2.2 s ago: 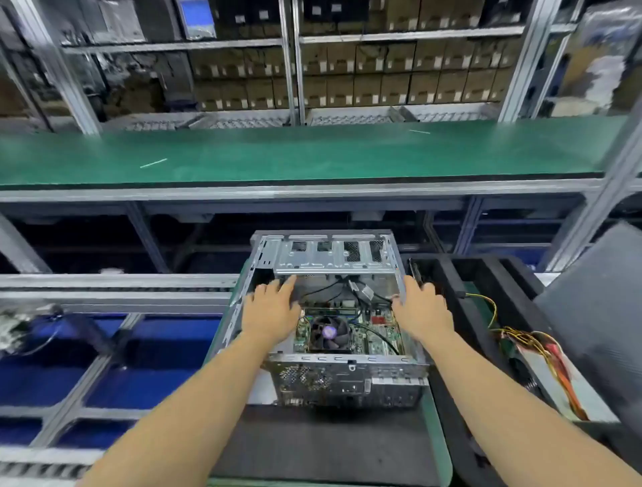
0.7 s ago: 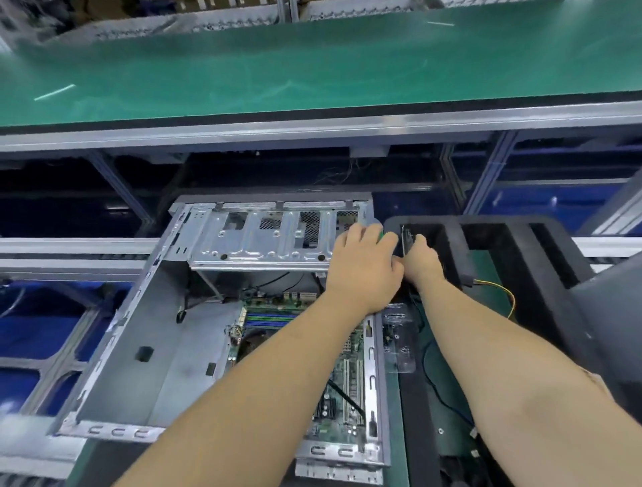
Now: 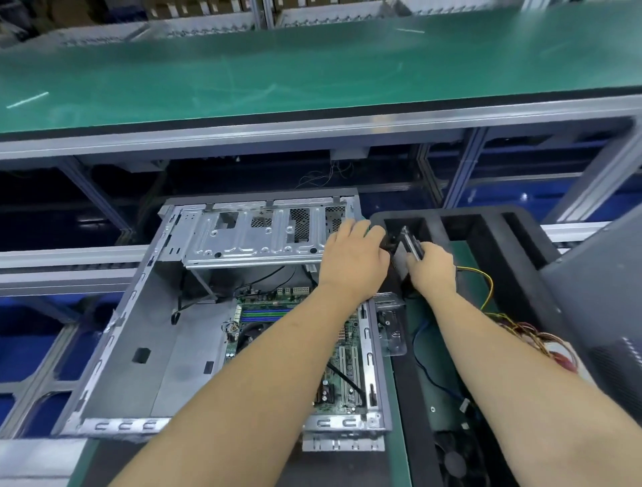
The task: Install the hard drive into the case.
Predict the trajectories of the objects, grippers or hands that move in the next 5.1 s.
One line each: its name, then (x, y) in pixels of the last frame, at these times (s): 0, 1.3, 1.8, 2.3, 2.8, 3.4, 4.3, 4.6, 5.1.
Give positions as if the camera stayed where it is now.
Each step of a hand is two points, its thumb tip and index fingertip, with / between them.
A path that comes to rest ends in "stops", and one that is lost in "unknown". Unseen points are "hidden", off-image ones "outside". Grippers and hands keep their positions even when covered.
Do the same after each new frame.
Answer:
hard drive with green circuit board: (409, 249) (347, 237) (337, 248) (324, 255) (296, 273) (309, 291) (293, 331) (308, 312) (310, 296)
black power adapter cable: hidden (411, 255) (401, 259) (448, 242) (464, 243) (477, 311) (450, 289) stops
left hand: (376, 247)/(377, 235) (333, 249)/(318, 232) (325, 259)/(304, 239) (315, 268)/(307, 252) (285, 292)/(267, 256) (297, 307)/(290, 284) (273, 332)/(265, 322) (287, 324)/(294, 302) (295, 303)/(284, 269)
right hand: (413, 255)/(413, 264) (406, 270)/(415, 259) (401, 267)/(403, 263) (441, 232)/(438, 231) (452, 248)/(453, 260) (454, 353)/(465, 366) (312, 327)/(315, 325) (324, 310)/(333, 297) (323, 307)/(343, 283)

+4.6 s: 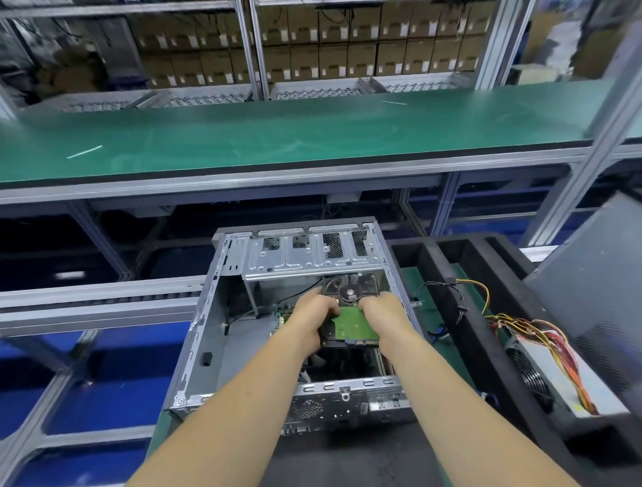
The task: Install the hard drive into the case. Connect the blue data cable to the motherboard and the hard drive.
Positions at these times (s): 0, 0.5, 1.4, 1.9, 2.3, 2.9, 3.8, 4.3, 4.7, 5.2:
hard drive with green circuit board: (350, 311) (348, 301) (358, 299) (362, 298) (361, 290) (355, 280) stops
blue data cable: (439, 334) (439, 334) (439, 334) (439, 334) (439, 334) (439, 334) (438, 339) (440, 340) (462, 285) (419, 281)
left hand: (336, 320)/(340, 302) (337, 306)/(321, 282) (346, 302)/(329, 281) (351, 299)/(328, 280) (351, 290)/(331, 286) (349, 292)/(326, 282) (428, 294)/(423, 306) (427, 297)/(422, 307) (427, 289)/(431, 295) (380, 255)/(389, 249)
right hand: (364, 308)/(367, 301) (364, 305)/(373, 289) (366, 315)/(365, 312) (363, 312)/(366, 312) (367, 298)/(366, 300) (356, 298)/(368, 285) (450, 364)/(452, 363) (450, 365)/(447, 363) (472, 312)/(457, 304) (427, 285)/(419, 279)

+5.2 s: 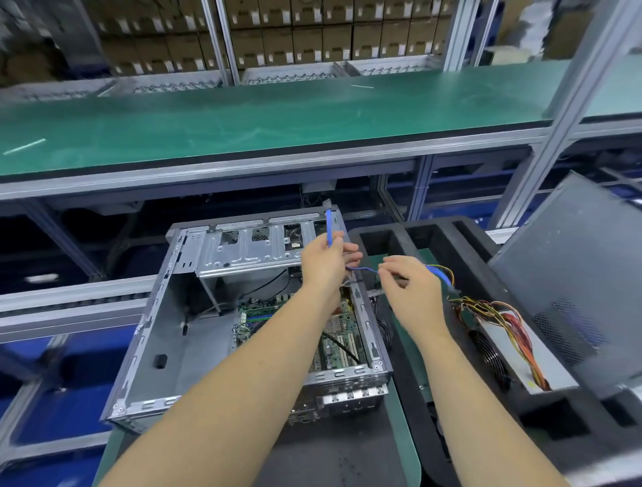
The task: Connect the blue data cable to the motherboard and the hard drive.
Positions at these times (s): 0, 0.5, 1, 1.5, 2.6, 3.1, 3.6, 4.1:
blue data cable: (369, 269) (350, 270) (296, 324) (295, 343) (296, 345) (298, 342) stops
left hand: (336, 244)/(344, 238) (309, 253)/(314, 246) (268, 265)/(285, 274) (278, 286)/(286, 290) (285, 293)/(292, 291) (285, 292)/(291, 291) (289, 290)/(295, 293) (290, 290)/(296, 293)
right hand: (383, 272)/(376, 267) (395, 249)/(377, 279) (306, 252)/(302, 276) (312, 280)/(301, 290) (318, 276)/(306, 284) (319, 277)/(307, 285) (324, 277)/(314, 279) (326, 283)/(314, 281)

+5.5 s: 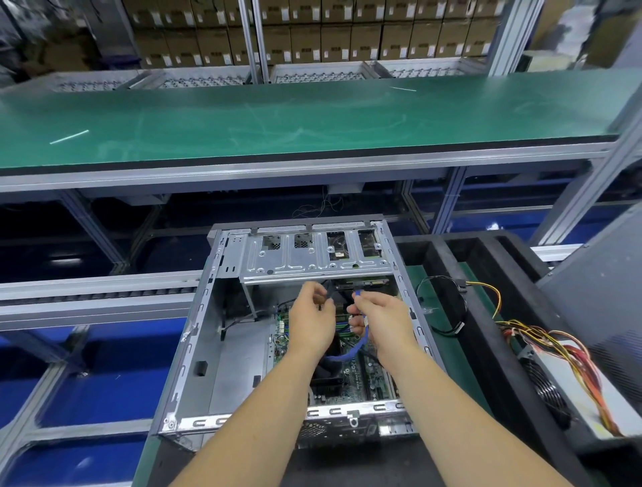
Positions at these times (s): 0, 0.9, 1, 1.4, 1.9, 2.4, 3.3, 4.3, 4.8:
blue data cable: (346, 356) (335, 387) (338, 387) (349, 372) (324, 304) (334, 331) (344, 358) (348, 359) (347, 361)
left hand: (329, 299)/(330, 295) (347, 309)/(346, 297) (343, 314)/(341, 298) (340, 301)/(334, 298) (304, 280)/(331, 289) (265, 292)/(300, 304) (320, 306)/(309, 285) (322, 300)/(326, 292) (325, 306)/(327, 292)
right hand: (356, 301)/(351, 298) (356, 307)/(352, 304) (355, 311)/(358, 301) (342, 298)/(333, 298) (357, 276)/(356, 287) (369, 301)/(364, 304) (370, 295)/(361, 297) (365, 297)/(361, 302) (367, 298)/(365, 303)

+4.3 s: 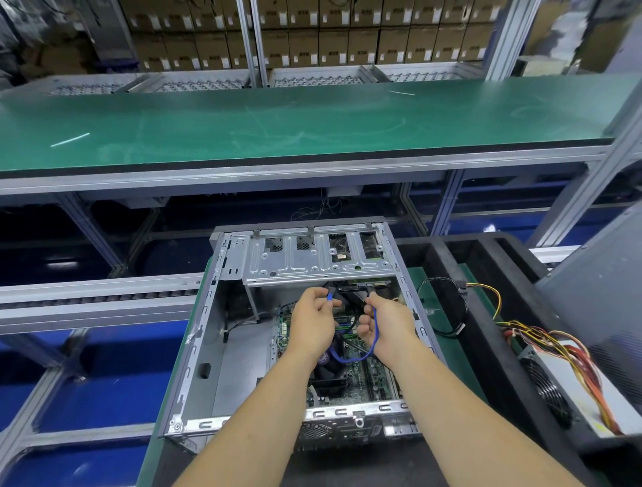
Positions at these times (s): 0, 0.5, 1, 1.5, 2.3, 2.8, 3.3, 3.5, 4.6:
blue data cable: (351, 360) (350, 363) (351, 361) (349, 361) (352, 356) (348, 358) (355, 355) (365, 328) (355, 315)
left hand: (325, 302)/(329, 294) (327, 308)/(329, 294) (326, 308)/(329, 294) (327, 307)/(329, 293) (322, 311)/(334, 295) (342, 319)/(351, 305) (376, 317)/(373, 318) (373, 352)/(364, 339) (332, 313)/(341, 297)
right hand: (367, 298)/(363, 303) (369, 299)/(367, 304) (369, 298)/(367, 302) (370, 296)/(367, 301) (373, 321)/(357, 316) (355, 327)/(349, 322) (366, 322)/(360, 308) (366, 327)/(356, 312) (375, 323)/(376, 321)

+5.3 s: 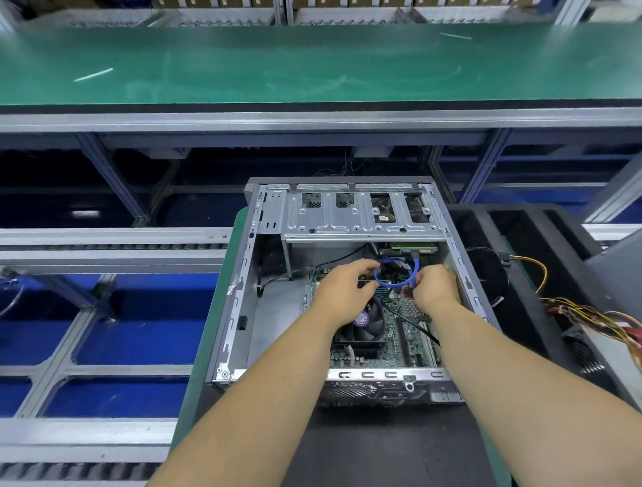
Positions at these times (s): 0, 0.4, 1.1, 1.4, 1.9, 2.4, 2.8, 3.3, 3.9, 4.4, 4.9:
blue data cable: (395, 284) (396, 284) (397, 285) (397, 283) (398, 286) (395, 282) (397, 286) (409, 293) (403, 293) (403, 274) (392, 267)
left hand: (373, 282)/(376, 264) (373, 282)/(377, 264) (373, 280)/(377, 272) (368, 274)/(377, 267) (369, 279)/(376, 270) (368, 276)/(372, 270) (375, 282)/(380, 272) (398, 286)/(396, 279) (382, 289)/(388, 273) (392, 278)/(389, 262) (383, 261)/(378, 279)
right hand: (425, 290)/(414, 294) (419, 290)/(417, 293) (421, 289)/(414, 293) (411, 288)/(405, 286) (419, 291)/(410, 283) (409, 293)/(402, 291) (411, 293)/(410, 295) (415, 280)/(414, 277) (410, 281)/(409, 286) (409, 277)/(410, 286) (409, 302)/(418, 298)

